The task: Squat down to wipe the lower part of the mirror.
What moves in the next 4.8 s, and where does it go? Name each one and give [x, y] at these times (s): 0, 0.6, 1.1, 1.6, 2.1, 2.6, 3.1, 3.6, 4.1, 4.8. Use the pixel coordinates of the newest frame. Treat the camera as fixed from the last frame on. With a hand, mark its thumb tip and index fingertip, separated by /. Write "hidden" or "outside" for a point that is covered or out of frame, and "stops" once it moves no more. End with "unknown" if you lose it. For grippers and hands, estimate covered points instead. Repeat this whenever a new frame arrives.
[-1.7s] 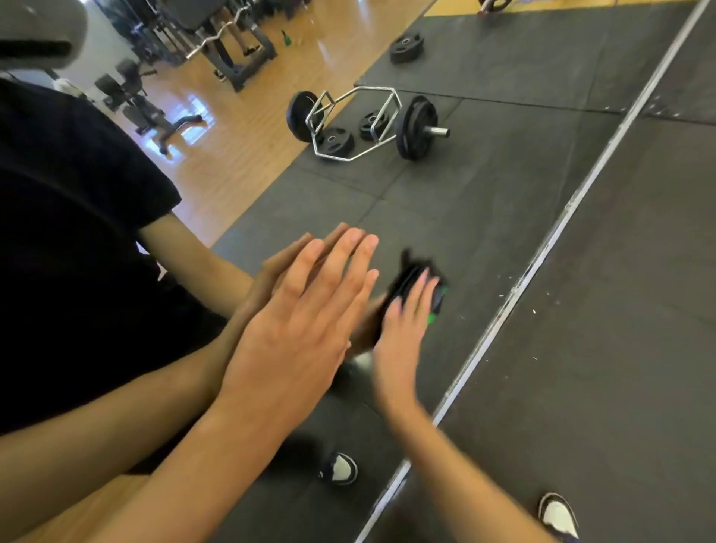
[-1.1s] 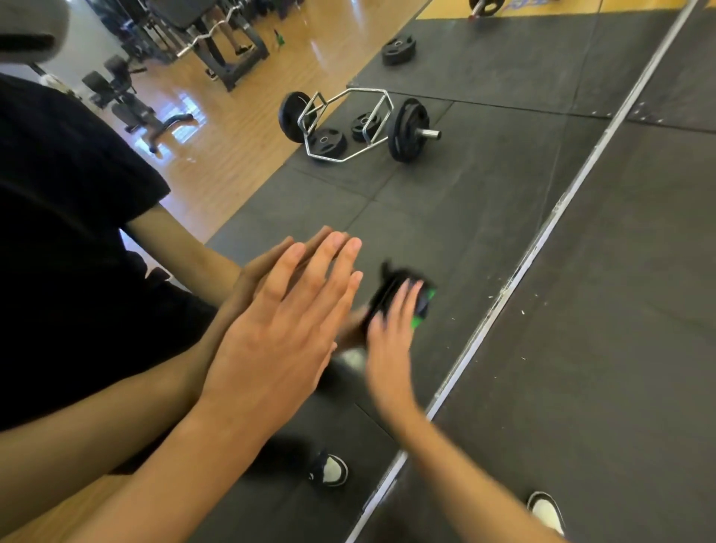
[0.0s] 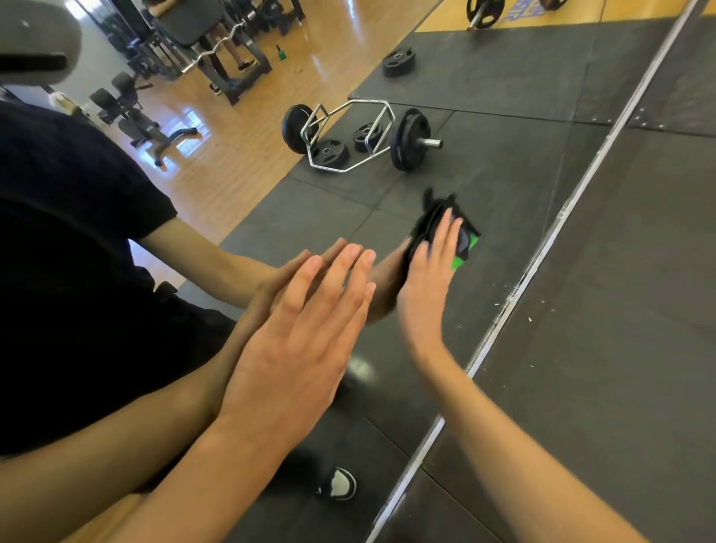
green and black cleaning cloth: [450, 235] [432, 243] [447, 248] [465, 228] [465, 228] [458, 275] [466, 275] [481, 216] [519, 168] [492, 229]
left hand: [345, 330]/[367, 259] [348, 334]/[370, 258] [352, 337]/[373, 260] [351, 339]/[369, 261] [337, 337]/[355, 261] [405, 317]/[428, 238] [464, 256]/[481, 168] [445, 249]/[480, 163] [447, 249]/[487, 160] [440, 246]/[476, 158]
right hand: [420, 254]/[442, 218] [392, 263]/[401, 222] [418, 254]/[435, 225] [445, 231]/[452, 212] [439, 235]/[449, 205] [437, 274]/[457, 254] [439, 281]/[462, 257] [462, 231]/[461, 206] [505, 160]/[517, 151] [463, 242]/[486, 213]

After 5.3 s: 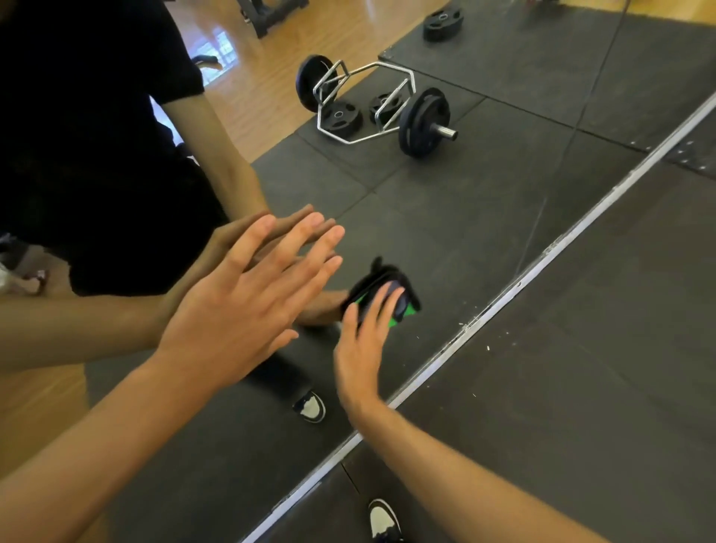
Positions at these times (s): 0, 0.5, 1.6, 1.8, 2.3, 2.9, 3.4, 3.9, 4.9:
green and black cleaning cloth: [385, 299] [414, 267] [406, 268] [453, 230] [451, 236] [460, 245] [549, 160] [528, 189] [492, 223]
left hand: [299, 322]/[334, 244] [295, 320]/[329, 241] [301, 315]/[333, 241] [300, 314]/[331, 240] [292, 310]/[321, 234] [475, 218]/[488, 167] [450, 219]/[487, 165] stops
right hand: [357, 298]/[385, 273] [392, 272]/[419, 251] [371, 281]/[392, 246] [427, 234]/[436, 213] [432, 225]/[464, 211] [419, 247]/[460, 221] [544, 148]/[561, 140] [512, 188]/[512, 180] [473, 221]/[498, 207]

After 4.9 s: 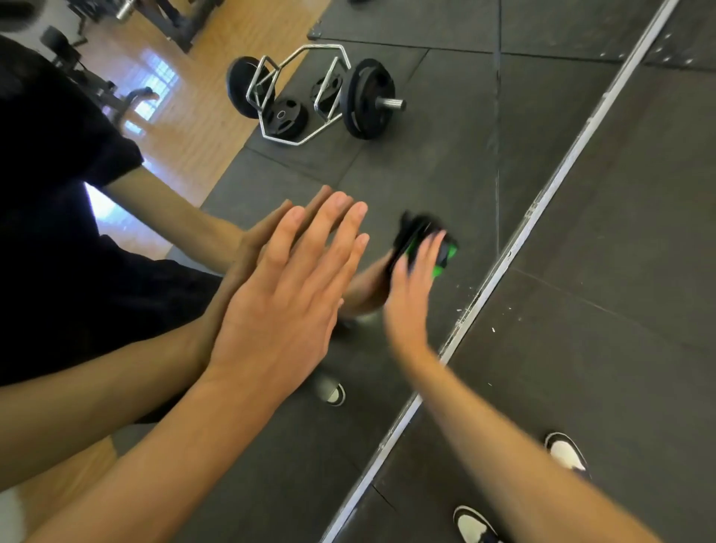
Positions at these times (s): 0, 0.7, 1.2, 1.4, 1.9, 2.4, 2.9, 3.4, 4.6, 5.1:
green and black cleaning cloth: [426, 249] [426, 260] [472, 170] [460, 208] [465, 186] [471, 191] [471, 179] [466, 156] [450, 183] [452, 239]
left hand: [346, 289]/[366, 220] [347, 285]/[363, 217] [340, 287]/[355, 212] [343, 293]/[361, 218] [395, 258]/[383, 206] [406, 271]/[400, 238] [392, 297]/[356, 295] stops
right hand: [401, 254]/[429, 225] [394, 271]/[420, 237] [449, 168]/[472, 142] [425, 223]/[446, 188] [431, 214]/[442, 173] [438, 227]/[441, 179] [434, 210]/[438, 159] [425, 196]/[422, 144] [415, 228]/[407, 192] [424, 271]/[419, 241]

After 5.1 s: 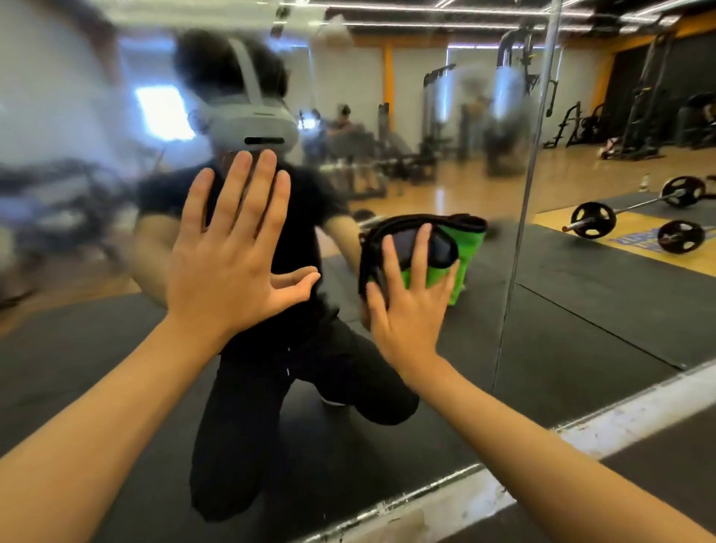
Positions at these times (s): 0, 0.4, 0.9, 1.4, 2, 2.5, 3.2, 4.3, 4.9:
green and black cleaning cloth: [423, 255] [390, 282] [409, 306] [430, 302] [348, 301] [351, 244] [284, 316] [329, 313] [288, 333]
left hand: [308, 256]/[268, 164] [267, 305]/[238, 216] [184, 360]/[128, 286] [185, 359]/[123, 289] stops
right hand: [371, 274]/[386, 232] [344, 309]/[352, 269] [370, 311]/[395, 280] [392, 299]/[428, 276] [287, 325]/[306, 282] [293, 257]/[325, 212] [243, 362]/[240, 320] [281, 351]/[285, 306] [253, 386]/[236, 349]

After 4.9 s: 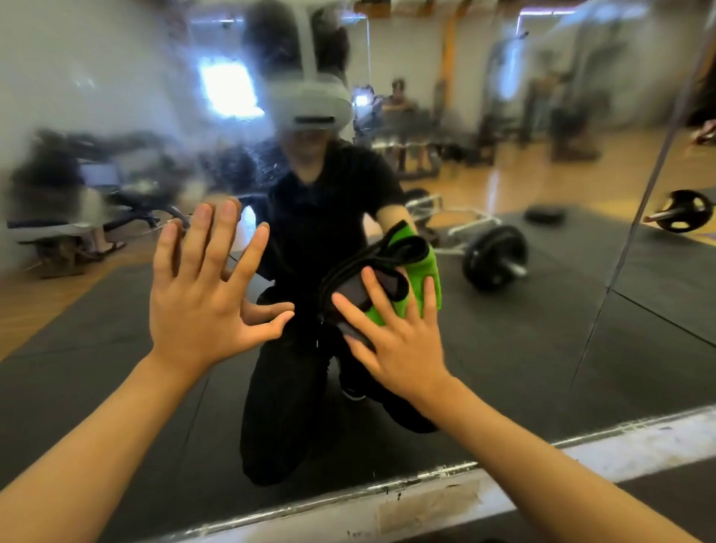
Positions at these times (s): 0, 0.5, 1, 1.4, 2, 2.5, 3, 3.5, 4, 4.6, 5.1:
green and black cleaning cloth: [384, 280] [356, 256] [361, 240] [357, 253] [331, 268] [254, 299] [339, 263] [333, 231] [290, 291] [240, 316] [197, 309]
left hand: [287, 294]/[248, 217] [289, 293]/[251, 215] [291, 294]/[251, 218] [285, 295]/[255, 221] [89, 328]/[11, 256] [89, 330]/[13, 261] [92, 331]/[14, 263] [93, 329]/[17, 262] [94, 328]/[15, 261] [95, 329]/[17, 261] [95, 330]/[21, 261]
right hand: [346, 328]/[335, 289] [309, 306]/[308, 257] [314, 283]/[316, 233] [300, 287]/[309, 240] [286, 289]/[310, 247] [208, 307]/[238, 268] [296, 258]/[340, 224] [284, 236]/[325, 194] [260, 323]/[255, 277] [219, 363]/[185, 323] [163, 352]/[150, 309]

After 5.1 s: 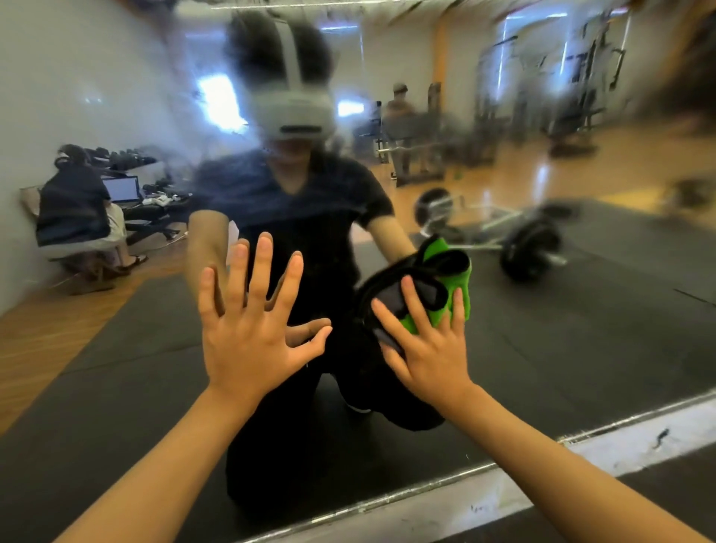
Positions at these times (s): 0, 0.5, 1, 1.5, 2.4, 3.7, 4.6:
green and black cleaning cloth: [416, 289] [386, 264] [409, 322] [466, 274] [500, 222] [390, 294] [380, 292]
left hand: [321, 313]/[287, 250] [323, 313]/[288, 249] [321, 312]/[284, 251] [320, 312]/[284, 251] [322, 312]/[287, 250] [224, 321]/[204, 260] [97, 333]/[25, 266]
right hand: [381, 330]/[375, 291] [339, 305]/[341, 261] [359, 346]/[371, 307] [407, 286]/[440, 246] [444, 240]/[477, 198] [360, 320]/[355, 279] [335, 294]/[374, 261]

